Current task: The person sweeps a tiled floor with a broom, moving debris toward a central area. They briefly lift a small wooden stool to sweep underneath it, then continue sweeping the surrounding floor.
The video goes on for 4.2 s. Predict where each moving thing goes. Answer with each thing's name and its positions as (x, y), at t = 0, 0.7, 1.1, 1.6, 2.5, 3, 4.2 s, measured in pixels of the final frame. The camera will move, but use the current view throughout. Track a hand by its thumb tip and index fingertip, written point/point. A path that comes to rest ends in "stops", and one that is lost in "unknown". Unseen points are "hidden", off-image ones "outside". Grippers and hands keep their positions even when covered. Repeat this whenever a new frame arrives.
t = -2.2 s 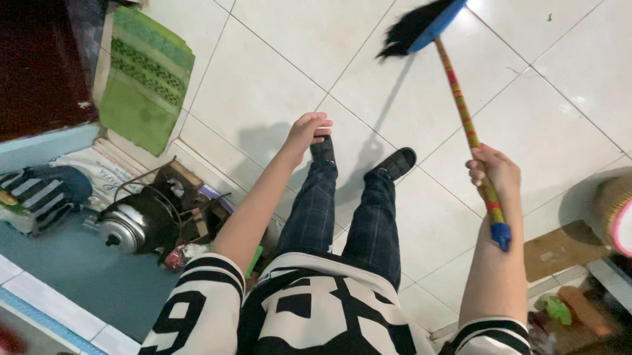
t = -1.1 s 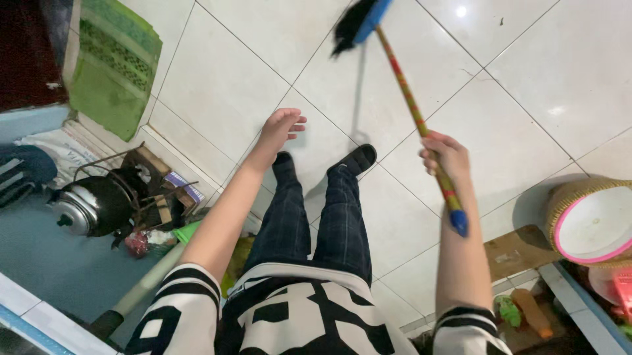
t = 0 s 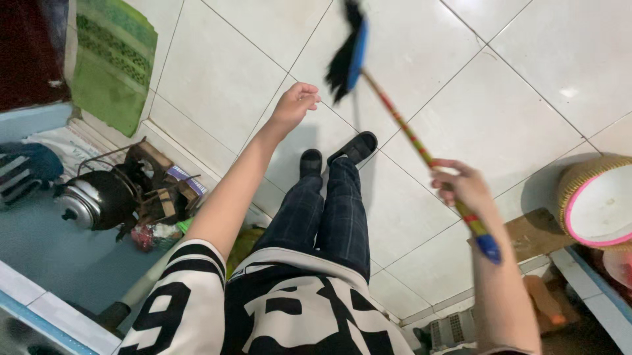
broom with blue head and red-yellow handle: (400, 120) (368, 153) (439, 168) (534, 86) (380, 203) (520, 52) outside
left hand: (316, 97)/(316, 91) (353, 103)/(355, 95) (366, 101)/(367, 94) (360, 43)/(363, 40) (378, 26)/(382, 25) outside (539, 45)/(533, 42)
right hand: (437, 178)/(434, 166) (398, 227)/(396, 208) (461, 224)/(462, 211) (495, 135)/(518, 125) (343, 253)/(336, 260) (435, 128)/(431, 135) (530, 230)/(524, 219)

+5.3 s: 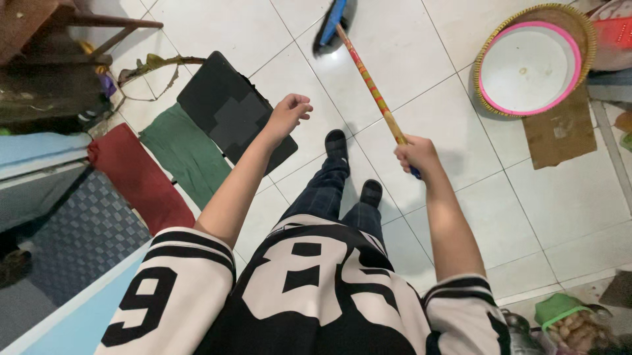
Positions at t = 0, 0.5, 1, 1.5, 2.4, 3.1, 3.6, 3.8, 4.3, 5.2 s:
broom with blue head and red-yellow handle: (367, 77) (480, 168) (419, 14) (537, 19) outside outside outside outside outside outside
left hand: (305, 106)/(307, 102) (327, 81)/(330, 78) (351, 44)/(350, 44) (375, 10)/(373, 11) outside outside outside outside outside outside
right hand: (394, 152)/(391, 141) (500, 234)/(513, 241) (442, 89)/(442, 88) (584, 92)/(592, 101) outside outside outside outside outside outside

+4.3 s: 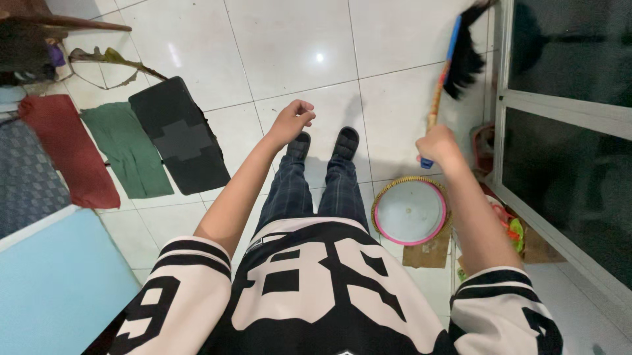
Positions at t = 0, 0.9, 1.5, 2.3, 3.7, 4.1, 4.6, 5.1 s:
broom with blue head and red-yellow handle: (439, 89) (435, 178) (334, 74) (284, 175) (235, 187) (196, 85) (193, 106) (239, 96)
left hand: (312, 114)/(312, 110) (319, 129)/(319, 124) (260, 153)/(262, 148) (221, 172)/(227, 166) (256, 175)/(262, 167) (244, 173)/(253, 167) (237, 172)/(243, 168) (226, 181)/(232, 176)
right hand: (425, 142)/(426, 148) (442, 220)/(442, 222) (353, 123)/(349, 108) (297, 199)/(299, 203) (236, 178)/(247, 179) (211, 67)/(213, 67) (225, 94)/(218, 91) (255, 76)/(258, 71)

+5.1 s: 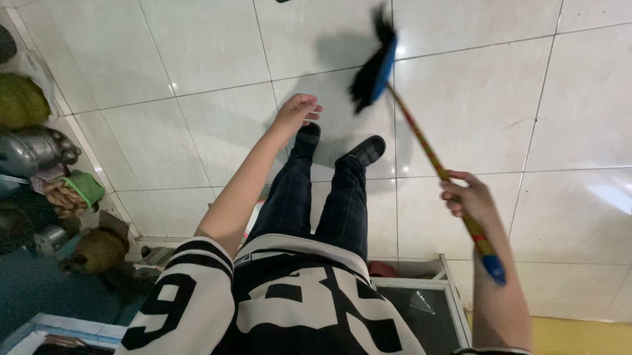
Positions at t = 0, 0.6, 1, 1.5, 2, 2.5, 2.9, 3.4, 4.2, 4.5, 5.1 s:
broom with blue head and red-yellow handle: (423, 141) (434, 148) (386, 184) (537, 128) (382, 7) outside outside outside outside outside outside
left hand: (312, 102)/(316, 101) (327, 115)/(330, 112) (335, 124)/(336, 121) (360, 98)/(361, 98) (343, 11)/(345, 14) outside outside outside outside outside outside
right hand: (444, 186)/(446, 176) (454, 222)/(451, 203) (405, 228)/(407, 216) (510, 190)/(522, 181) (404, 71)/(408, 64) (575, 74)/(586, 67) outside outside (573, 30)/(576, 22) (548, 12)/(544, 16) outside

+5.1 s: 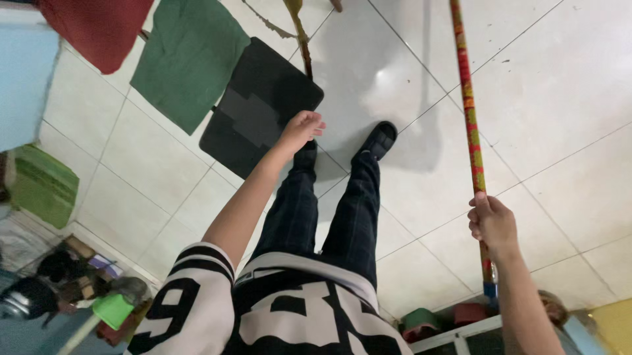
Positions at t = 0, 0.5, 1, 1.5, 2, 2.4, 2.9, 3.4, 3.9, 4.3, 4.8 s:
broom with blue head and red-yellow handle: (471, 118) (425, 26) (409, 5) (423, 36) (416, 6) (437, 55) outside (415, 63) (451, 53) (468, 71) (488, 57)
left hand: (317, 119)/(320, 120) (355, 80)/(356, 79) (327, 19)/outside (309, 18)/outside (308, 23)/outside (304, 23)/outside (301, 20)/outside (299, 17)/outside (339, 76)/(336, 40) (347, 112)/(342, 87) (345, 122)/(340, 104)
right hand: (479, 192)/(468, 205) (451, 80)/(454, 95) (423, 36)/(431, 55) (455, 102)/(463, 114) (423, 33)/(427, 48) (456, 122)/(461, 135) (406, 3)/(400, 2) (413, 135)/(417, 112) (451, 103)/(449, 93) (467, 155)/(469, 143) (489, 122)/(494, 112)

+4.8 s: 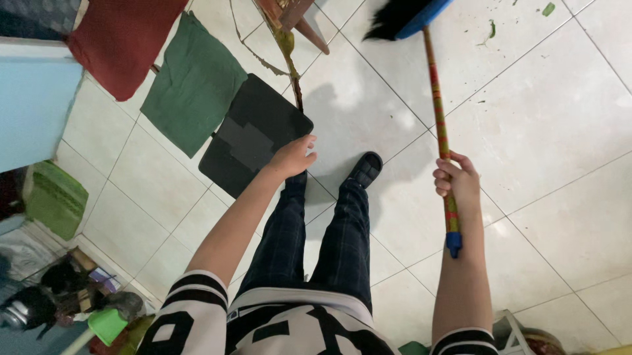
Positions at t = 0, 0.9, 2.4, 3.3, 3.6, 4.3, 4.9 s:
broom with blue head and red-yellow handle: (437, 104) (436, 143) (461, 162) (335, 256) (402, 239) (312, 341) (438, 313)
left hand: (315, 155)/(313, 138) (320, 159)/(318, 143) (303, 142)/(311, 125) (337, 201)/(351, 190) (337, 201)/(352, 189) (354, 271)/(369, 260) (381, 297)/(390, 290)
right hand: (440, 161)/(446, 152) (460, 194)/(463, 181) (397, 271)/(406, 263) (282, 281)/(277, 285) (326, 279)/(329, 273) (283, 350)/outside (366, 336)/(372, 327)

